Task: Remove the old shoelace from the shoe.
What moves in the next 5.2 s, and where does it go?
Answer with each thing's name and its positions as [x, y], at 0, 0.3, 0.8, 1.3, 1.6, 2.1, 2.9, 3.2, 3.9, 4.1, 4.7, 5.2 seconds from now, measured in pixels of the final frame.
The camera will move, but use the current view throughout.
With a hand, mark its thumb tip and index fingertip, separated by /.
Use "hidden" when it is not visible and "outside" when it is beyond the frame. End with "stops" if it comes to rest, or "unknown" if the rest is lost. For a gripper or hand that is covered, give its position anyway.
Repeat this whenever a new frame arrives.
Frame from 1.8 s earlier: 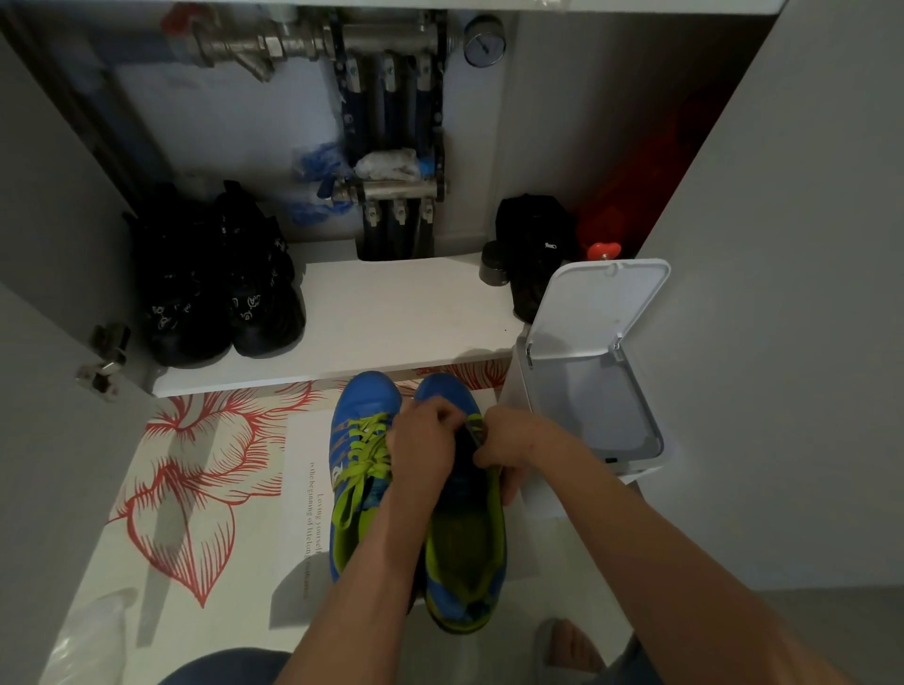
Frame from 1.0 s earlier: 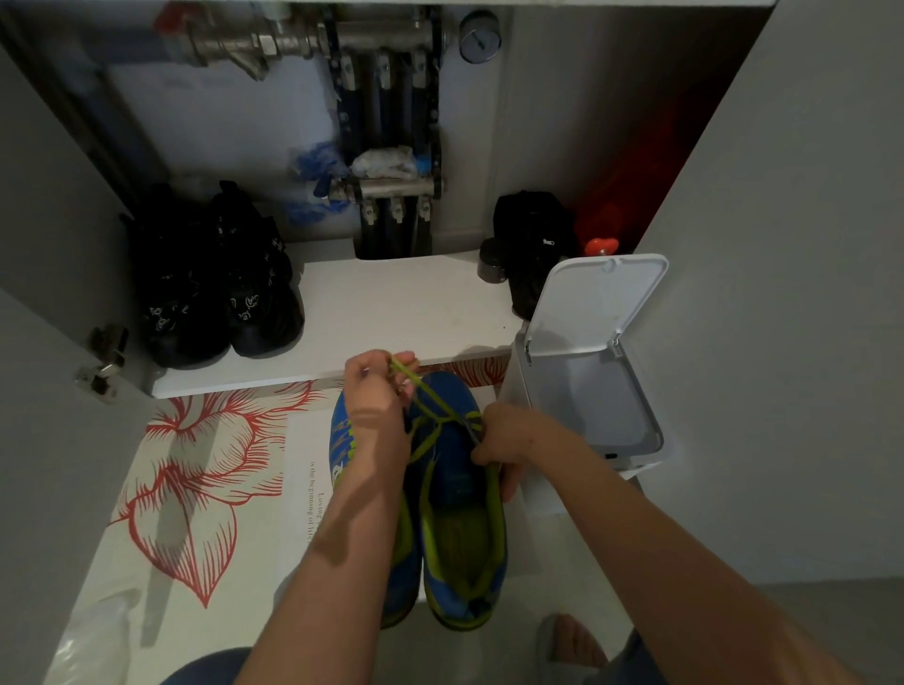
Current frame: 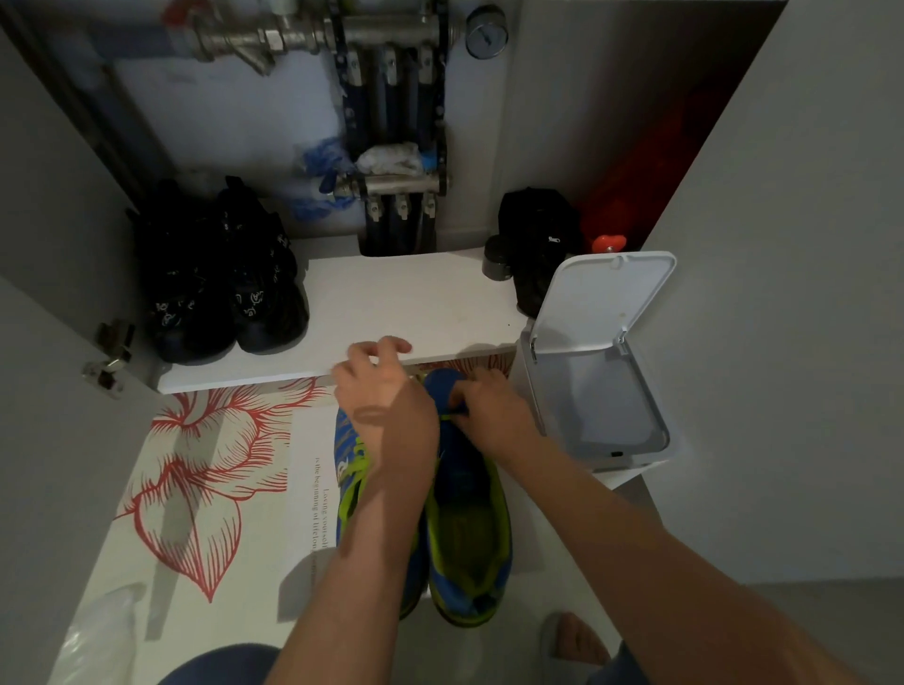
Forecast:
lime green shoelace: [435, 403] [414, 397] [428, 398] [447, 404] [450, 404] [478, 382] [450, 396] [461, 409] [471, 377] [451, 411] [484, 355] [474, 401]
left hand: [396, 378]/[401, 344] [434, 437]/[419, 424] [420, 430]/[412, 428] [421, 429]/[414, 435] [428, 430]/[416, 434] [425, 434]/[414, 442] [422, 433]/[418, 443] [425, 430]/[417, 437] [423, 428]/[413, 429] [423, 427]/[411, 421] [427, 429]/[415, 426] [455, 414]/[445, 414]
right hand: [459, 404]/[453, 392] [451, 412]/[451, 401] [450, 393]/[452, 383] [470, 388]/[461, 391] [452, 401]/[444, 388] [532, 344]/[526, 336] [471, 383]/[462, 366] [471, 352]/[460, 341] [492, 349]/[487, 327] [456, 410]/[448, 397] [490, 316]/[489, 317] [484, 413]/[483, 413]

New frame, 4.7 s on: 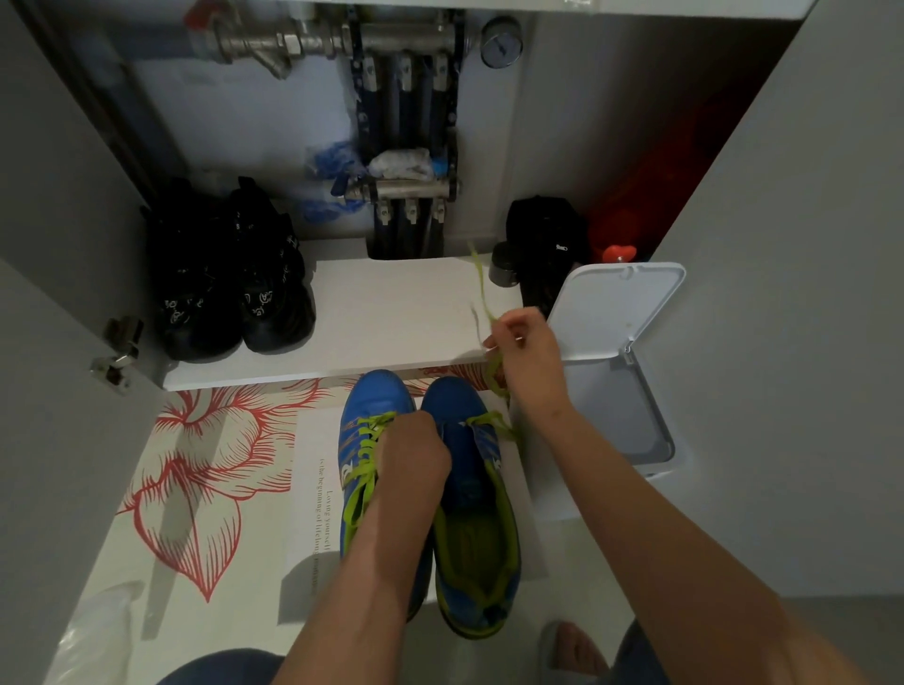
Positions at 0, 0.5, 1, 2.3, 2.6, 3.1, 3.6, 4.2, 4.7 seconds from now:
lime green shoelace: [493, 360] [482, 406] [478, 418] [482, 346] [499, 292] [485, 329] [466, 463] [425, 550] [393, 556]
left hand: [433, 433]/[421, 429] [462, 418]/[452, 419] [504, 449]/[472, 459] [431, 315]/[446, 311] [463, 408]/[461, 385] [425, 336]/[455, 340] [436, 444]/[446, 434] [343, 502]/[358, 493] [356, 458]/[365, 457]
right hand: [500, 322]/[499, 323] [490, 419]/[489, 418] [494, 419]/[492, 422] [469, 389]/[459, 394] [505, 272]/[478, 269] [481, 307]/[466, 324] [472, 439]/[476, 451] [464, 446]/[449, 453] [359, 433]/[398, 453]

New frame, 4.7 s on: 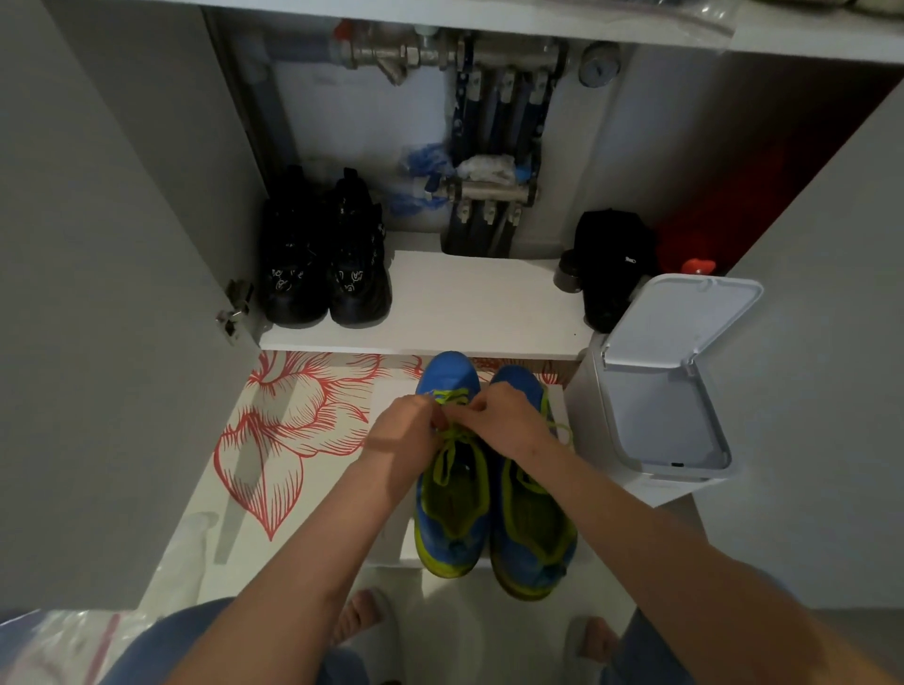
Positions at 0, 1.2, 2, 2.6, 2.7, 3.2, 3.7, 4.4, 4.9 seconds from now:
lime green shoelace: [449, 421] [453, 416] [455, 415] [443, 416] [442, 416] [450, 413] [461, 409] [465, 409] [457, 411]
left hand: [438, 421]/[441, 422] [451, 435]/[439, 440] [420, 407]/[393, 402] [424, 434]/[416, 429] [423, 434]/[418, 431] [423, 434]/[415, 423] [429, 430]/[424, 417] stops
right hand: [442, 400]/[477, 420] [464, 429]/[476, 434] [486, 357]/[520, 385] [445, 443]/[443, 427] [442, 429]/[436, 411] [457, 417]/[447, 394] [486, 392]/[483, 371] [525, 359]/[525, 356] [483, 370]/[484, 371]

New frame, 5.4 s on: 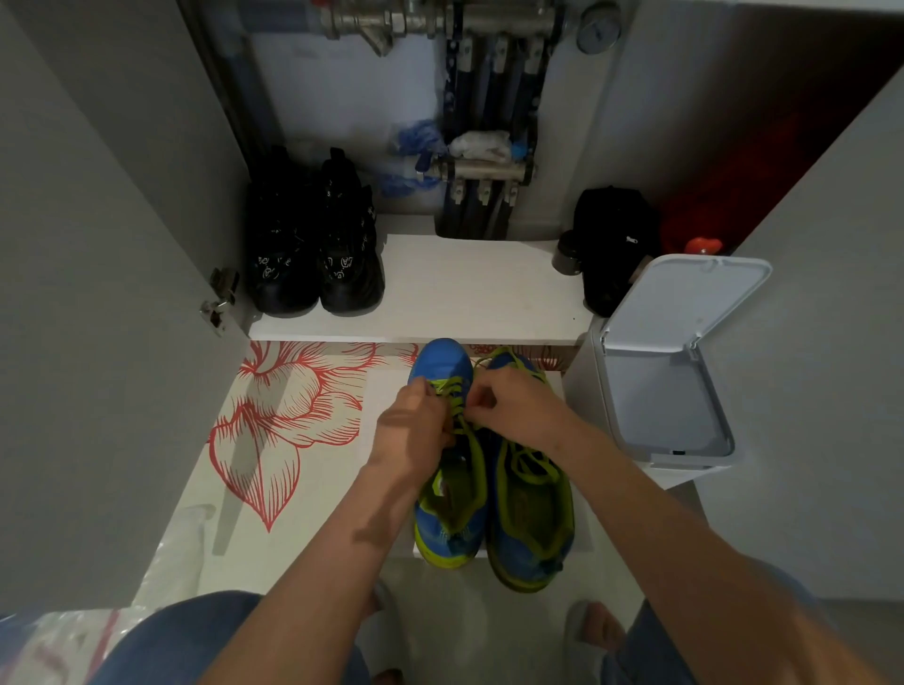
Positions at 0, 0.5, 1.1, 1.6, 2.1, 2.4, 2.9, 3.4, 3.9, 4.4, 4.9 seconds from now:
lime green shoelace: [455, 403] [457, 402] [441, 396] [454, 400] [459, 403] [448, 398] [438, 398] [444, 399] [456, 395] [456, 394] [435, 397]
left hand: [451, 419]/[446, 407] [439, 400]/[450, 393] [396, 360]/[406, 364] [456, 407]/[454, 402] [434, 392]/[453, 380] [418, 381]/[431, 381] [441, 412]/[422, 408] [421, 410]/[408, 405] stops
right hand: [467, 406]/[467, 406] [467, 426]/[482, 430] [471, 434]/[482, 432] [472, 434]/[482, 436] [477, 436]/[492, 437] [476, 435]/[489, 439] [445, 408]/[442, 404] [461, 387]/[451, 375] [490, 346]/[484, 342] [500, 352]/[494, 354] [444, 406]/[440, 396]

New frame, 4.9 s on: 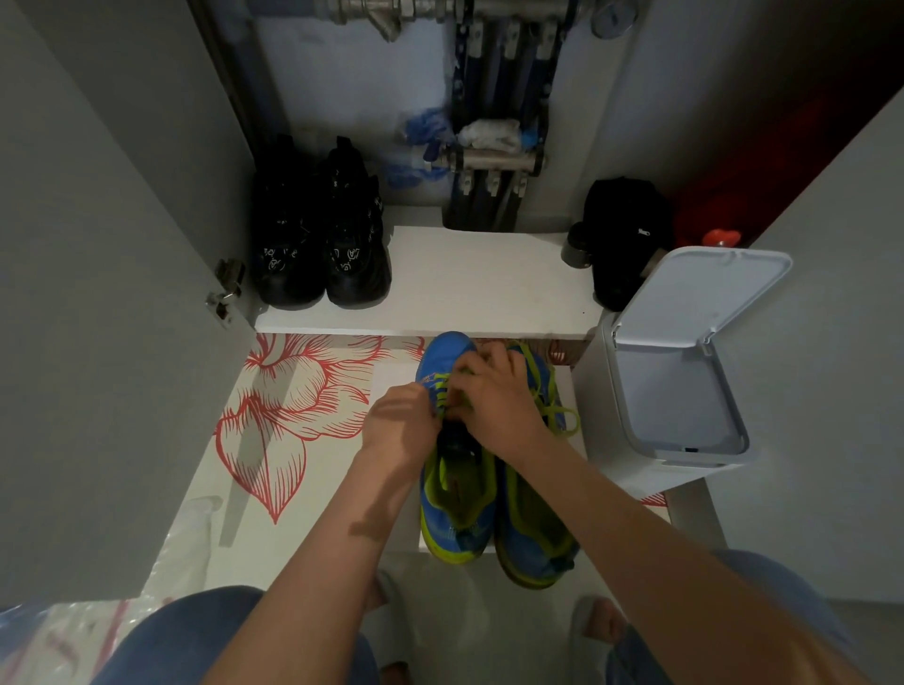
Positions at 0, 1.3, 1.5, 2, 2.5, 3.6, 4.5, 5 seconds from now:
lime green shoelace: [444, 391] [471, 387] [468, 386] [470, 386] [467, 388] [456, 391] [445, 386] [442, 388]
left hand: [428, 406]/[414, 401] [453, 403]/[459, 387] [454, 399]/[459, 390] [462, 394]/[456, 394] [460, 393]/[466, 396] [419, 354]/[421, 368] [422, 376]/[415, 356] [429, 408]/[413, 401]
right hand: [452, 400]/[449, 391] [495, 362]/[484, 365] [463, 414]/[499, 422] [482, 421]/[506, 418] [481, 421]/[506, 416] [482, 425]/[508, 416] [461, 390]/[451, 387] [458, 390]/[454, 380]

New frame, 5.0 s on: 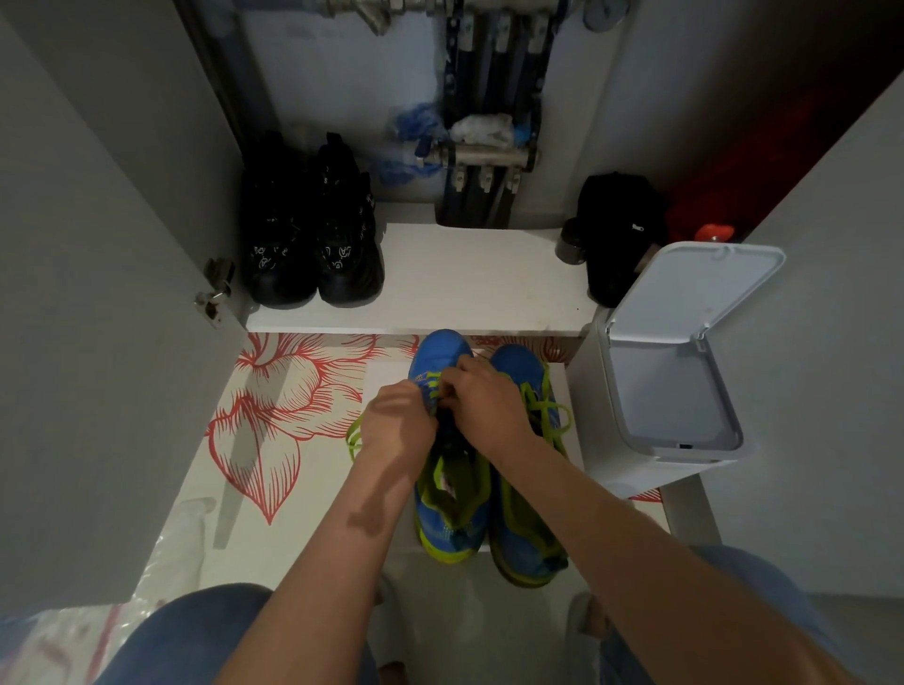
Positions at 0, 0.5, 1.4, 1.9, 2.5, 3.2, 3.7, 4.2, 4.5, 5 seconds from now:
lime green shoelace: [435, 387] [433, 386] [437, 385] [465, 378] [465, 376] [469, 377] [450, 381] [461, 379] stops
left hand: [422, 407]/[406, 400] [421, 402]/[417, 407] [416, 404]/[411, 405] [415, 407]/[408, 405] [417, 408]/[408, 408] [445, 401]/[447, 379] [411, 383]/[423, 381] [459, 404]/[442, 383] [437, 378]/[434, 372] [455, 395]/[452, 377]
right hand: [451, 389]/[447, 379] [436, 386]/[442, 390] [439, 393]/[442, 376] [524, 332]/[519, 329] [520, 315]/[525, 323] [502, 337]/[493, 334] [480, 414]/[496, 408] stops

